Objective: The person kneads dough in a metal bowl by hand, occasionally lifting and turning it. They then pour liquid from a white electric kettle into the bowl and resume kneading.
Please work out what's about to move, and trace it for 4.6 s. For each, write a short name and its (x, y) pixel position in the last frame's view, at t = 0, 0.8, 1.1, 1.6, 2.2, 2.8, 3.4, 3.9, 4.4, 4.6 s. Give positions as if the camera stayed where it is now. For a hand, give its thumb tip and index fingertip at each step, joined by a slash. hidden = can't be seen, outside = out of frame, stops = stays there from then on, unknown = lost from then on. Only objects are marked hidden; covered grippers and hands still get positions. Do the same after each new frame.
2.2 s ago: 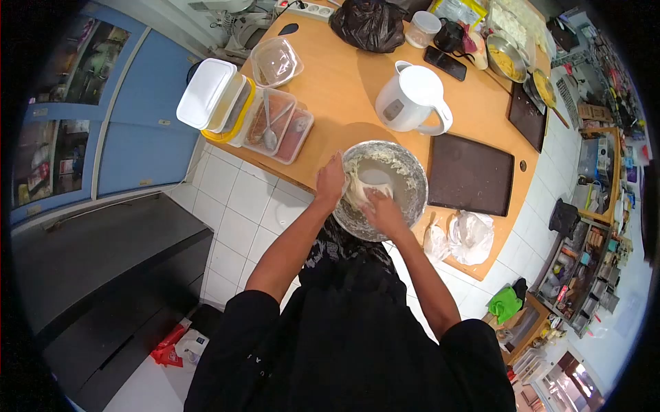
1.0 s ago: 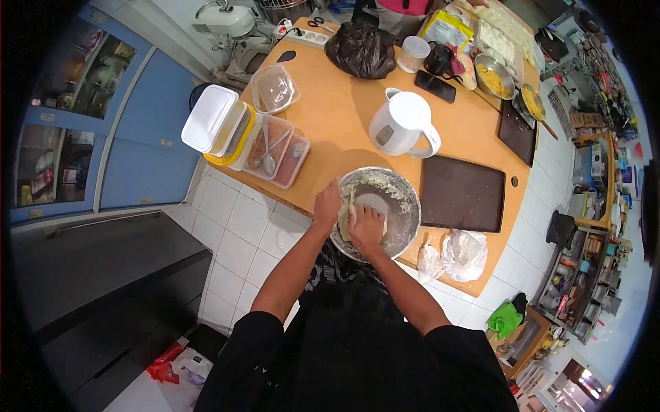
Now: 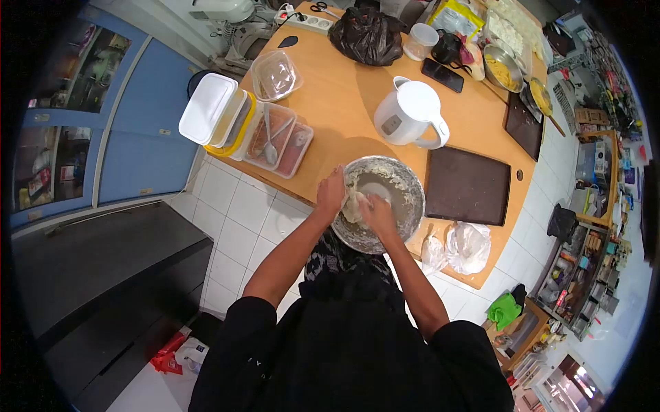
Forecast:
lump of pale dough: (357, 206) (359, 215) (367, 220) (366, 210) (360, 208) (372, 224) (378, 220) (377, 223) (362, 215) (368, 214)
left hand: (339, 180)/(340, 167) (340, 180)/(340, 170) (340, 179)/(339, 170) (338, 183)/(337, 170) (341, 176)/(341, 167) (342, 177)/(340, 172) (341, 176)/(339, 171) (348, 167)/(349, 159) (348, 182)/(335, 158) (343, 201)/(335, 181)
right hand: (362, 199)/(366, 196) (373, 212)/(377, 204) (353, 207)/(359, 196) (357, 187)/(360, 194) (361, 195)/(362, 193) (379, 237)/(385, 229) (381, 225)/(383, 213) (389, 234)/(390, 217) (353, 209)/(360, 202) (350, 203)/(360, 194)

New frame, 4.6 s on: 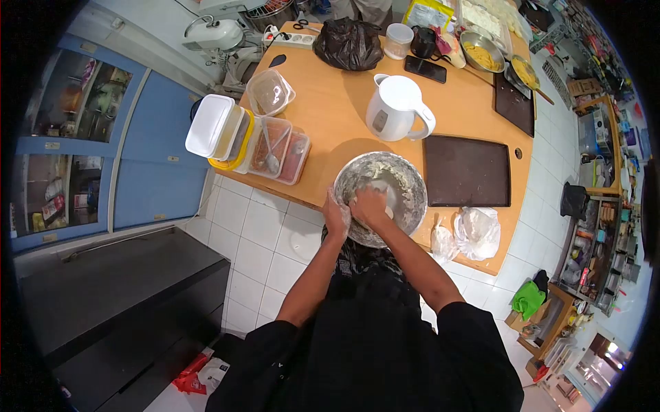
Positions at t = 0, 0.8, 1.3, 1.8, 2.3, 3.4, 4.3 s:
left hand: (344, 199)/(335, 181) (343, 183)/(336, 172) (340, 184)/(335, 170) (339, 185)/(335, 166) (334, 172)/(342, 177) (342, 184)/(341, 173) (341, 181)/(340, 168)
right hand: (352, 201)/(361, 192) (360, 203)/(367, 201) (362, 178)/(365, 182) (367, 167)/(368, 176) (367, 215)/(369, 202) (356, 214)/(359, 197) (368, 200)/(370, 183)

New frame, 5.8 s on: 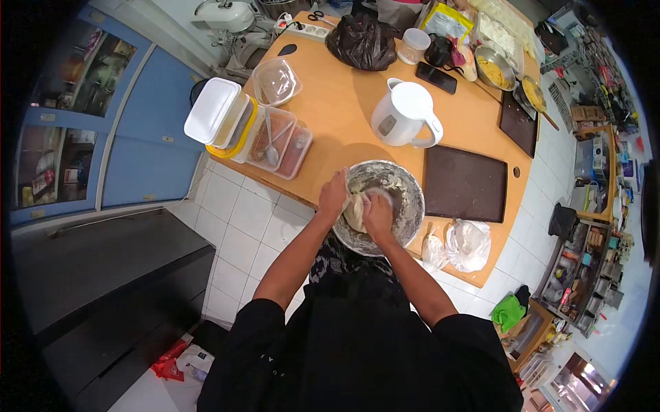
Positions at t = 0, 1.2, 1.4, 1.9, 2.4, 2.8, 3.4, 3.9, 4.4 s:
lump of pale dough: (359, 212) (368, 203) (370, 202) (366, 200) (364, 206) (362, 203) (365, 198) (365, 207) (372, 214)
right hand: (367, 201)/(372, 195) (380, 174)/(383, 181) (385, 172)/(387, 178) (374, 187)/(380, 185) (379, 201)/(384, 194) (357, 188)/(366, 185) (365, 172)/(366, 178) (362, 211)/(359, 187) (387, 190)/(392, 176)

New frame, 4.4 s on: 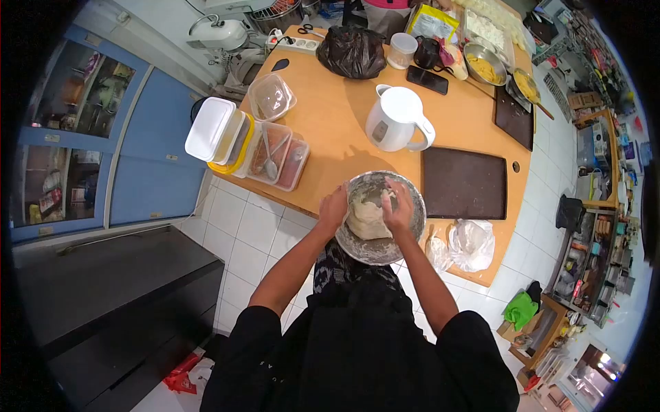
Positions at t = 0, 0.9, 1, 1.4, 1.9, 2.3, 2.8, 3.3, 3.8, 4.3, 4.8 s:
lump of pale dough: (369, 219) (378, 228) (380, 229) (386, 222) (384, 221) (384, 225) (386, 221) (385, 208) (381, 216) stops
left hand: (343, 194)/(342, 185) (347, 193)/(350, 183) (350, 192)/(353, 181) (349, 191)/(353, 180) (350, 192)/(353, 180) (369, 207)/(376, 186) (392, 231)/(402, 206) (389, 201)/(379, 198) (383, 232)/(382, 216) (396, 213)/(387, 190) (381, 224)/(387, 210)
right hand: (383, 195)/(386, 181) (396, 233)/(393, 221) (399, 237)/(396, 221) (358, 234)/(356, 216) (379, 239)/(375, 231) (404, 226)/(409, 211) (417, 221)/(428, 208) (423, 224)/(428, 212) (414, 220)/(418, 207) (415, 217)/(420, 205) (416, 214)/(419, 201)

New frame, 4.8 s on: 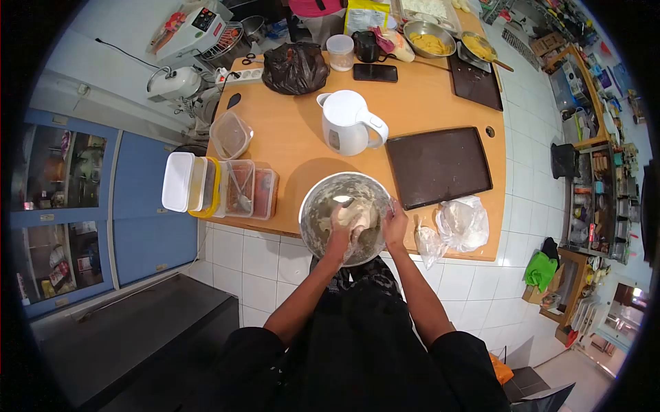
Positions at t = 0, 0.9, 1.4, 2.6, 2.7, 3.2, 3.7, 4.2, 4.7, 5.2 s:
metal mixing bowl: (345, 218) (349, 217) (348, 217) (352, 216) stops
lump of pale dough: (354, 217) (356, 231) (355, 225) (357, 218) (358, 218) (352, 229) (355, 231) (356, 224) (360, 224) (359, 235)
left hand: (358, 229)/(360, 214) (368, 237)/(372, 225) (373, 217)/(373, 211) (369, 202)/(364, 199) (371, 198)/(364, 196) (351, 251)/(355, 235) (366, 230)/(365, 216) (367, 206)/(363, 208) (368, 229)/(361, 224) (353, 227)/(349, 218)

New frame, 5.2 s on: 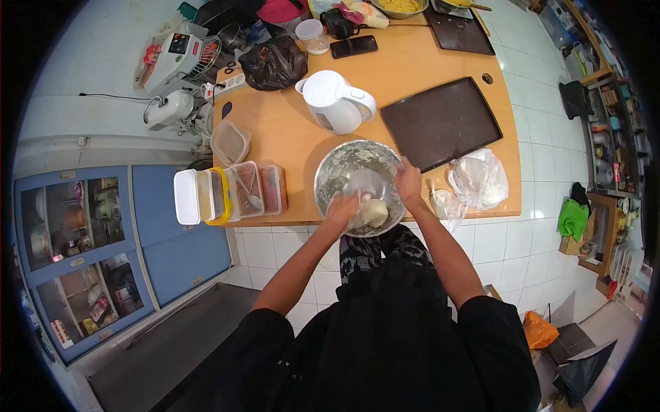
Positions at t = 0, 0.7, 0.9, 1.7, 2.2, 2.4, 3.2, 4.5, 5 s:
metal mixing bowl: (361, 188) (361, 188) (360, 188) (360, 189) (359, 189) (358, 188) (359, 180) (370, 177) (368, 177)
lump of pale dough: (370, 211) (367, 197) (366, 195) (364, 212) (361, 206) (364, 202) (369, 196) (370, 195) (363, 191)
left hand: (362, 203)/(358, 196) (382, 184)/(382, 179) (372, 170)/(369, 169) (360, 203)/(353, 198) (378, 208)/(376, 199) (378, 193)/(376, 188) (363, 206)/(364, 191) (361, 197)/(370, 182) (373, 189)/(360, 176)
right hand: (400, 168)/(401, 163) (398, 166)/(400, 164) (397, 167)/(399, 163) (397, 168)/(398, 162) (396, 168)/(396, 163) (394, 166)/(396, 161) (395, 158)/(398, 155) (412, 167)/(415, 154) (409, 169)/(413, 160)

